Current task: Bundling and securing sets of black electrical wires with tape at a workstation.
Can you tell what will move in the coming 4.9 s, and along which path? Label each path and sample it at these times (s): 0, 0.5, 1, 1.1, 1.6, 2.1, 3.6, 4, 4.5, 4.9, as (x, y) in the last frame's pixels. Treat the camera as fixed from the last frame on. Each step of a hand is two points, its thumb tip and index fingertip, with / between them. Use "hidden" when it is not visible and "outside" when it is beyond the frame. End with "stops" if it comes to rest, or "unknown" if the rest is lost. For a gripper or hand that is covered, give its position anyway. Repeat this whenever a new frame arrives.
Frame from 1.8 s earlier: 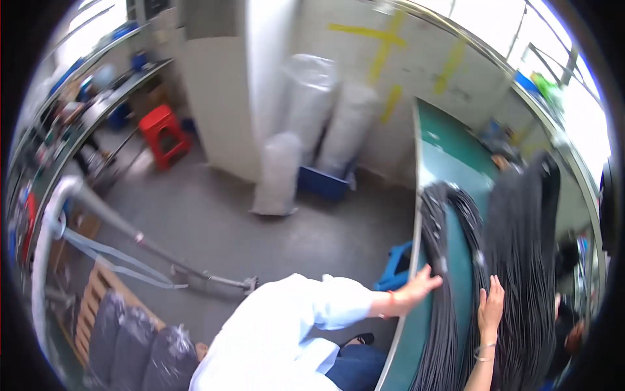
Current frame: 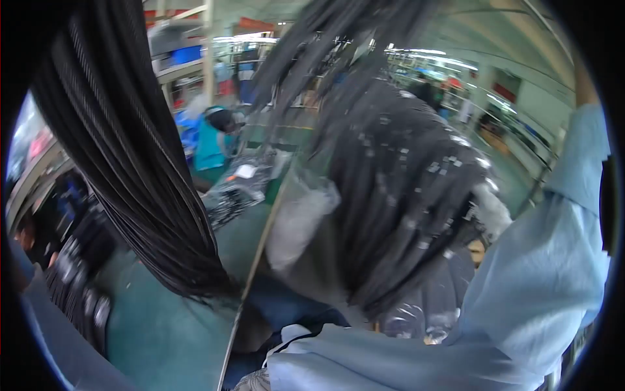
long black wire bundle: (132, 147) (349, 140) (436, 162) (440, 195) hidden hidden hidden hidden hidden hidden
long black wire bundle with wrapped ends: (95, 386) (95, 386) (95, 386) (95, 386) (95, 386) (95, 386) outside outside outside outside
red-handled scissors: (150, 245) (150, 245) (150, 245) (150, 245) (150, 245) (150, 245) (150, 245) (150, 245) (162, 255) (208, 260)
clear plastic wrap strip: hidden hidden hidden hidden hidden hidden (194, 299) (175, 303) (168, 301) (189, 300)
left hand: (60, 173)/(71, 143) (414, 29)/(401, 20) (408, 227)/(404, 217) (401, 241)/(396, 228) (364, 272)/(368, 258) (282, 337)/(275, 323) unknown

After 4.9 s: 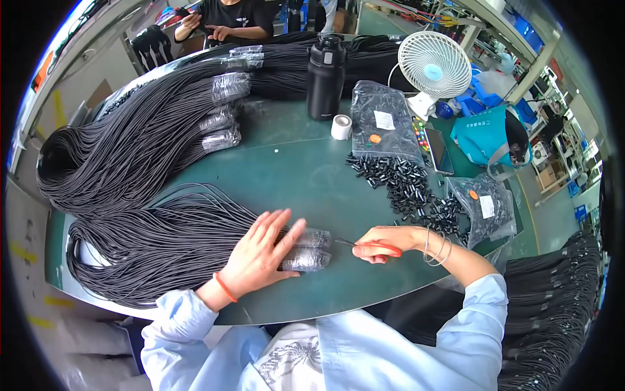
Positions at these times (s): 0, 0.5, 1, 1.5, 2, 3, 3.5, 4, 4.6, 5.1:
red-handled scissors: (373, 248) (357, 256) (354, 255) (352, 256) (359, 255) (287, 219) (349, 249) (336, 248) (298, 134) (296, 131)
clear plastic wrap strip: (309, 250) (309, 250) (309, 250) (309, 250) (309, 250) (309, 250) (309, 250) (309, 250) (309, 250) (307, 281)
left hand: (297, 270)/(303, 226) (287, 277)/(308, 259) (278, 278)/(291, 262) (279, 279)/(293, 264) (281, 280)/(293, 264) (281, 286)/(294, 269) (285, 284)/(299, 266) (286, 283)/(301, 266) (306, 270)/(297, 249) (302, 302)/(309, 296)
right hand: (352, 250)/(375, 260) (340, 265)/(369, 258) (335, 264)/(368, 254) (335, 265)/(365, 247) (338, 266)/(370, 252) (265, 233)/(299, 219) (326, 260)/(359, 247) (312, 260)/(345, 244) (294, 138)/(308, 134) (308, 243)/(305, 226)

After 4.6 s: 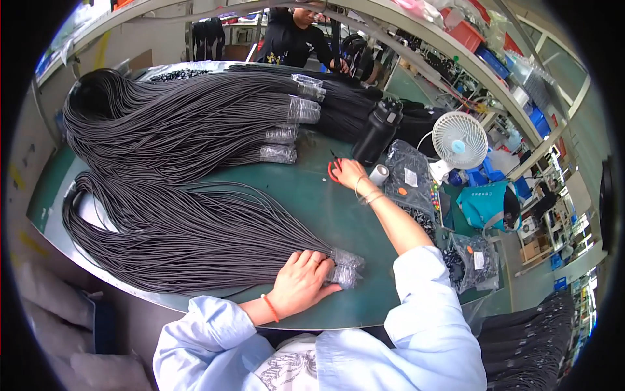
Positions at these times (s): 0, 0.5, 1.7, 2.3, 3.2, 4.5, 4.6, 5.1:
long black wire bundle with wrapped ends: (195, 239) (205, 241) (194, 231) (185, 233) (120, 175) (161, 220) (178, 218) (180, 191)
clear plastic wrap strip: (346, 269) (333, 293) (363, 198) (360, 234) (331, 262) (370, 245) (381, 271) (513, 302)
clear plastic wrap strip: hidden hidden hidden hidden hidden (335, 258) (337, 265) (303, 182)
left hand: (335, 283)/(332, 263) (323, 313)/(331, 308) (312, 270)/(317, 247) (135, 171)/(121, 175) unknown
right hand: (332, 171)/(343, 171) (344, 259)/(343, 245) (389, 190)/(383, 189) (330, 241)/(335, 218) (331, 277)/(338, 250) (376, 242)/(380, 242) (391, 264)/(396, 263) (513, 304)/(511, 303)

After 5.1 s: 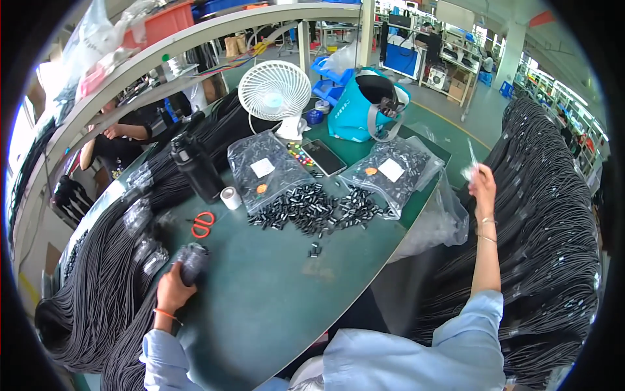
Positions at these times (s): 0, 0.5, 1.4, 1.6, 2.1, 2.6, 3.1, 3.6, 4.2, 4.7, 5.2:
long black wire bundle with wrapped ends: (132, 347) (149, 348) outside (153, 386) (156, 366) (160, 344) (212, 312) (185, 344) (148, 389) outside (154, 350)
clear plastic wrap strip: (472, 168) (464, 216) hidden hidden hidden hidden hidden hidden hidden hidden hidden
clear plastic wrap strip: (191, 260) (218, 273) (246, 293) (252, 288) (242, 296) (233, 303) hidden hidden (246, 308) (253, 300) (437, 201)
left hand: (193, 287)/(181, 265) (219, 297)/(208, 275) (239, 325)/(230, 305) (243, 320)/(235, 299) unknown
right hand: (474, 170)/(471, 171) (453, 224)/(458, 221) (425, 237)/(426, 236) (439, 223)/(438, 223) (434, 213)/(434, 213) (435, 217)/(437, 213) (408, 219)/(409, 217) (411, 206)/(414, 205) (428, 168)/(429, 161) (322, 282)/(326, 291) (445, 207)/(446, 202)

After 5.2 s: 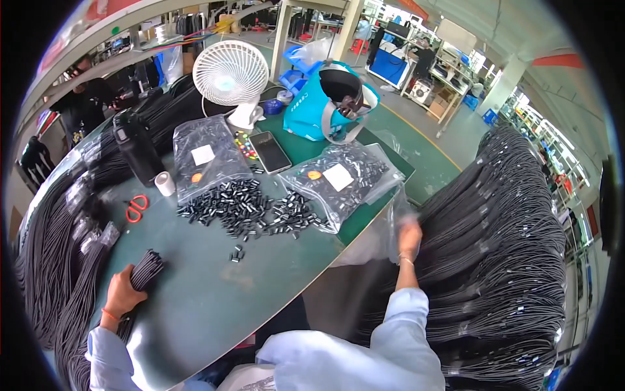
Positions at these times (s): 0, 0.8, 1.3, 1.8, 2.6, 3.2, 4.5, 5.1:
long black wire bundle with wrapped ends: (88, 327) (89, 363) (112, 357) (84, 355) (74, 362) (85, 330) (101, 362) (117, 326)
left hand: (143, 294)/(136, 274) (177, 300)/(171, 289) unknown
right hand: (407, 225)/(409, 219) (174, 287)/(135, 285) (198, 293)/(187, 279) (197, 288)/(184, 261) (158, 317)/(170, 296) unknown

